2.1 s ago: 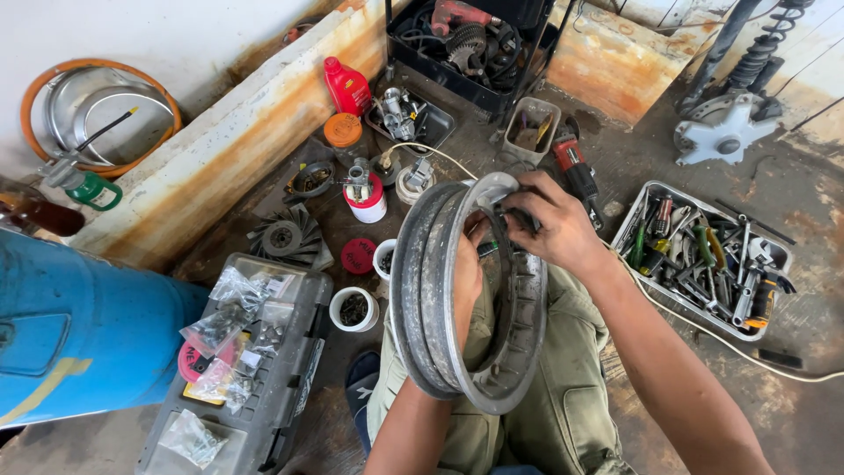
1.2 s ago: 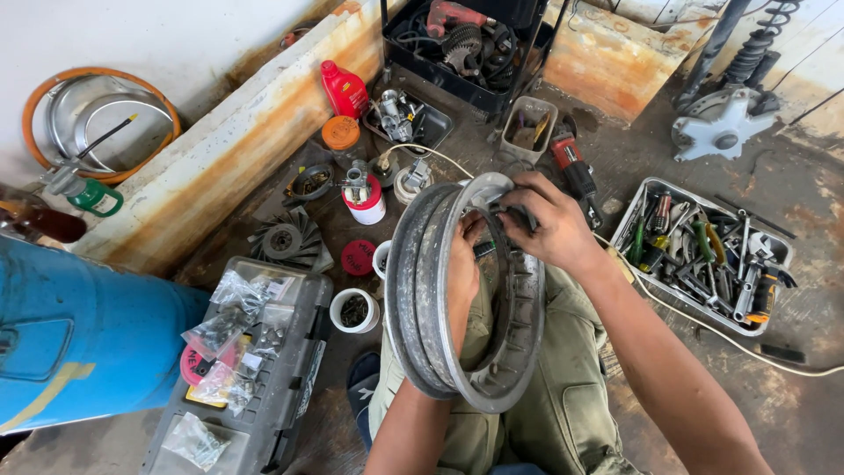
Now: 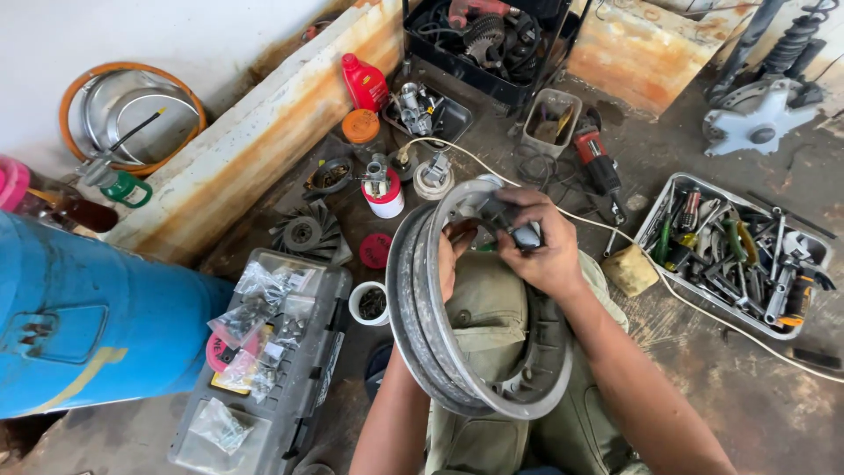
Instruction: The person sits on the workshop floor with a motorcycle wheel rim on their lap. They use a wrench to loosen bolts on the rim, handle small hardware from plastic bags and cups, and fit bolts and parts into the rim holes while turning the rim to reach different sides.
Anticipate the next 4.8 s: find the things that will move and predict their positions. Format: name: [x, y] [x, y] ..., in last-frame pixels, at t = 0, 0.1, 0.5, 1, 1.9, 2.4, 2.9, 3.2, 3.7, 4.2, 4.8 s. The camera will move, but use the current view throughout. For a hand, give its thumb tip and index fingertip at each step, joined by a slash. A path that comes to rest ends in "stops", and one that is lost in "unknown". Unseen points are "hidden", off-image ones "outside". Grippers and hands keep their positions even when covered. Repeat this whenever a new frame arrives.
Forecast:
silver metal wheel rim: [477, 301] [479, 299] [487, 301] [490, 317] [498, 331] [602, 303] [637, 317] [644, 323] [655, 324] [643, 321] [621, 316]
small chrome socket tool: [525, 236] [534, 230] [548, 173] [499, 195] hidden hidden hidden hidden hidden hidden hidden
left hand: [436, 222]/[457, 213] [439, 226]/[457, 215] [447, 220]/[461, 217] [398, 201]/[400, 205] [499, 195]/[505, 180] [490, 225]/[486, 213] [522, 235]/[522, 226] [532, 235]/[537, 225] [546, 245]/[537, 239] [516, 231]/[502, 211] [520, 233]/[516, 231]
right hand: [497, 228]/[515, 224] [511, 222]/[530, 218] [550, 178]/[553, 151] [499, 197]/[488, 185] [488, 236]/[499, 190] [561, 215]/[566, 207] [586, 196]/[583, 171] [595, 201]/[583, 187] [589, 208]/[586, 193] [591, 210]/[586, 185] [577, 204]/[572, 182]

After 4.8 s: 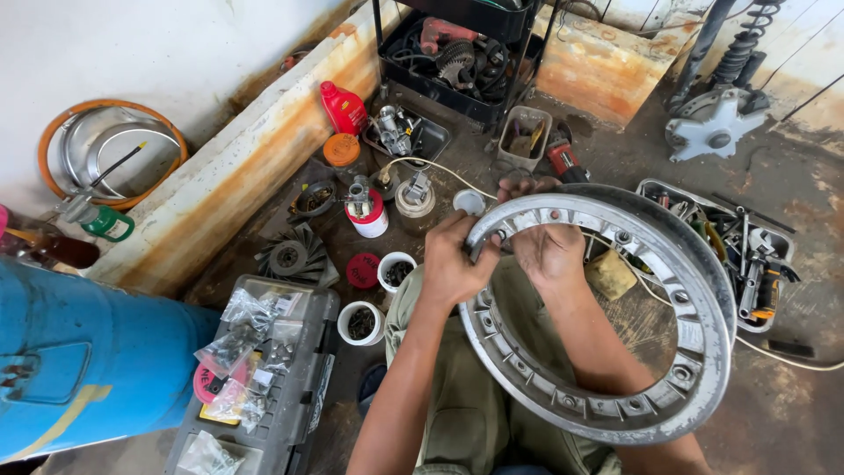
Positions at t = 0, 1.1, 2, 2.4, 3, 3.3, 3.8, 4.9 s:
silver metal wheel rim: [597, 314] [595, 305] [601, 311] [602, 309] [578, 307] [579, 308] [582, 307] [571, 318]
left hand: [495, 239]/[491, 237] [468, 234]/[484, 235] [471, 240]/[493, 232] [452, 233]/[466, 207] [451, 240]/[451, 231] [448, 241]/[449, 234] [453, 234]/[451, 230] [462, 179]/[475, 193]
right hand: [548, 208]/[541, 186] [526, 226]/[524, 235] [532, 230]/[535, 240] [530, 228]/[533, 239] [502, 224]/[504, 239] [505, 224]/[503, 240] [514, 225]/[514, 238] [527, 212]/[507, 226]

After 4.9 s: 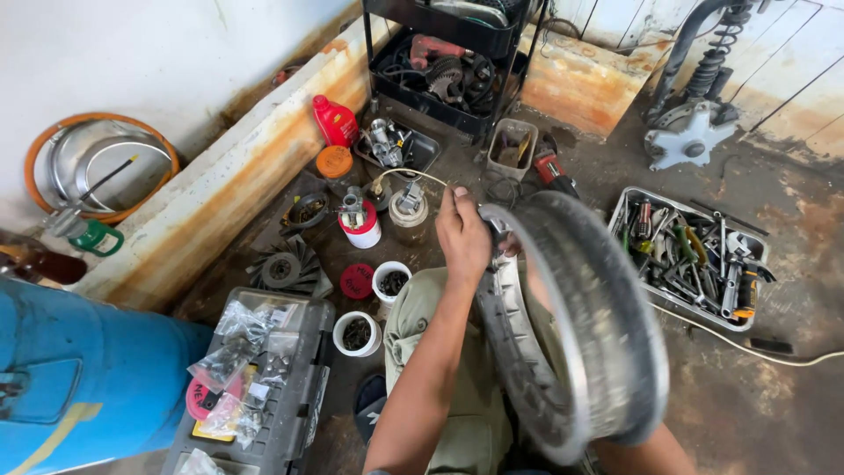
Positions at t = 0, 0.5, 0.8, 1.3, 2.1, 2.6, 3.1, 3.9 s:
silver metal wheel rim: [570, 323] [446, 327] [457, 324] [460, 326] [461, 332] [470, 333] [493, 329] [491, 327]
small steel bolt: hidden hidden hidden hidden hidden [339, 264] [439, 246] [439, 227]
left hand: [459, 192]/[472, 205] [412, 232]/[408, 234] [418, 248]/[410, 238] [396, 248]/[389, 245] [357, 259]/[352, 275] [332, 270]/[333, 274] [458, 251]/[453, 239] [452, 225]/[454, 223]
right hand: [523, 223]/[504, 236] [441, 242]/[447, 236] [455, 233]/[460, 227] [470, 230]/[471, 232] [469, 246]/[469, 244] [468, 252]/[465, 250] [500, 244]/[493, 224] [482, 246]/[487, 243]

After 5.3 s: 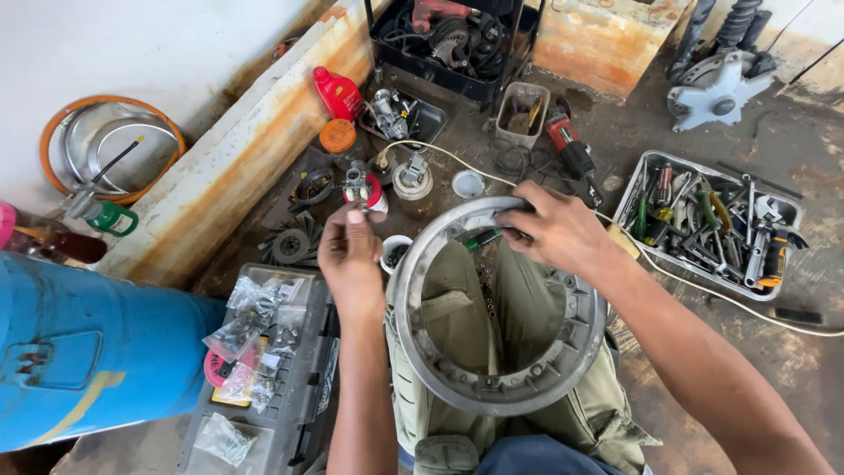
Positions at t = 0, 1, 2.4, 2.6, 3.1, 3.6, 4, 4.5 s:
silver metal wheel rim: [498, 306] [552, 274] [530, 191] [549, 169] [581, 198] [582, 236] [590, 253] [589, 249]
small steel bolt: [357, 206] [485, 208] hidden hidden hidden hidden hidden hidden
left hand: [354, 214]/[365, 209] [471, 213]/[480, 199] [456, 166]/[476, 183] [522, 143]/[511, 192] [580, 167]/[567, 199] [583, 212]/[570, 237] [591, 231]/[578, 257] [594, 231]/[581, 253]
right hand: [507, 227]/[510, 222] [553, 192]/[561, 165] [551, 152]/[570, 147] [559, 131]/[585, 140] [587, 174]/[591, 163] [588, 213]/[590, 215] [604, 234]/[603, 233] [636, 219]/[631, 221]

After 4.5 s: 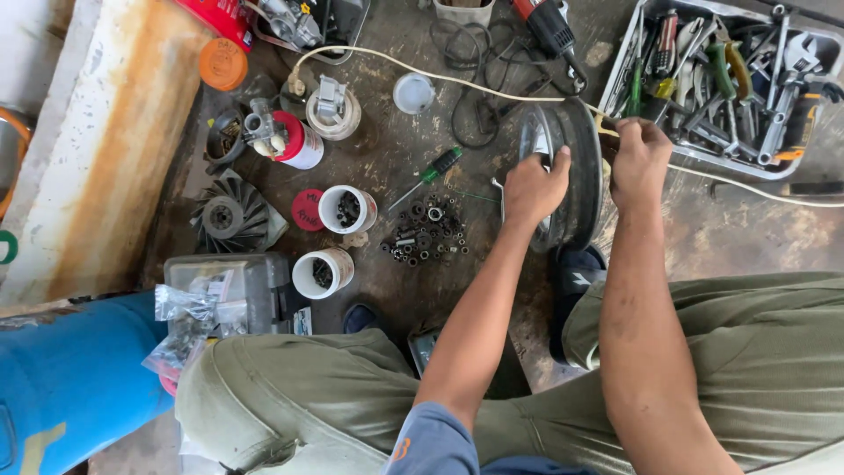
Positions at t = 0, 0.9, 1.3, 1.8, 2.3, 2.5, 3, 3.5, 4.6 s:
silver metal wheel rim: [561, 175] [542, 197] stops
small clear plastic bag of nuts and washers: [189, 429] [189, 429] [189, 429] [189, 429] [189, 429] [189, 429] [219, 401] [190, 414] [202, 415]
left hand: [564, 154]/[551, 176] [275, 201]/[295, 178] [90, 349]/[115, 311] [101, 461]/[105, 422] outside/[151, 452] outside/[145, 462] [189, 474]/[185, 445] [191, 425]/[202, 413] [214, 428]/[223, 423]
right hand: [624, 120]/[617, 121] [364, 145]/[364, 139] [259, 232]/[248, 230] [186, 350]/[175, 354] [167, 391]/[165, 405] [167, 410]/[167, 414] [210, 395]/[210, 386] [197, 414]/[207, 411] [222, 429]/[214, 424]

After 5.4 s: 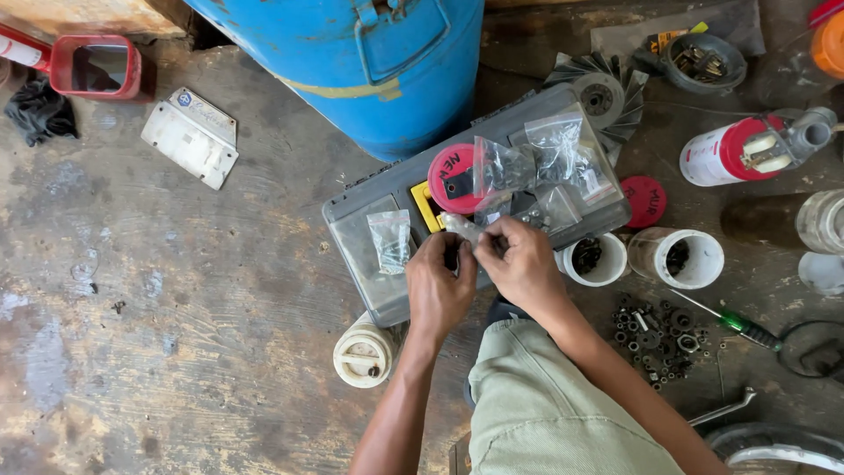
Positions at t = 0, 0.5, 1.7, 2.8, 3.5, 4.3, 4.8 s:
small clear plastic bag of nuts and washers: [463, 230] [462, 238] [493, 227] [508, 236] [496, 246] [467, 256] [463, 247]
left hand: [464, 242]/[464, 246] [449, 256]/[451, 260] [436, 243]/[467, 253] [485, 271]/[477, 255] [459, 255]/[468, 259] [444, 254]/[448, 257] [434, 247]/[432, 249]
right hand: [485, 237]/[484, 242] [477, 245]/[477, 232] [520, 228]/[507, 218] [523, 240]/[513, 240] [501, 254]/[505, 268] [474, 264]/[486, 272] [485, 256]/[478, 245]

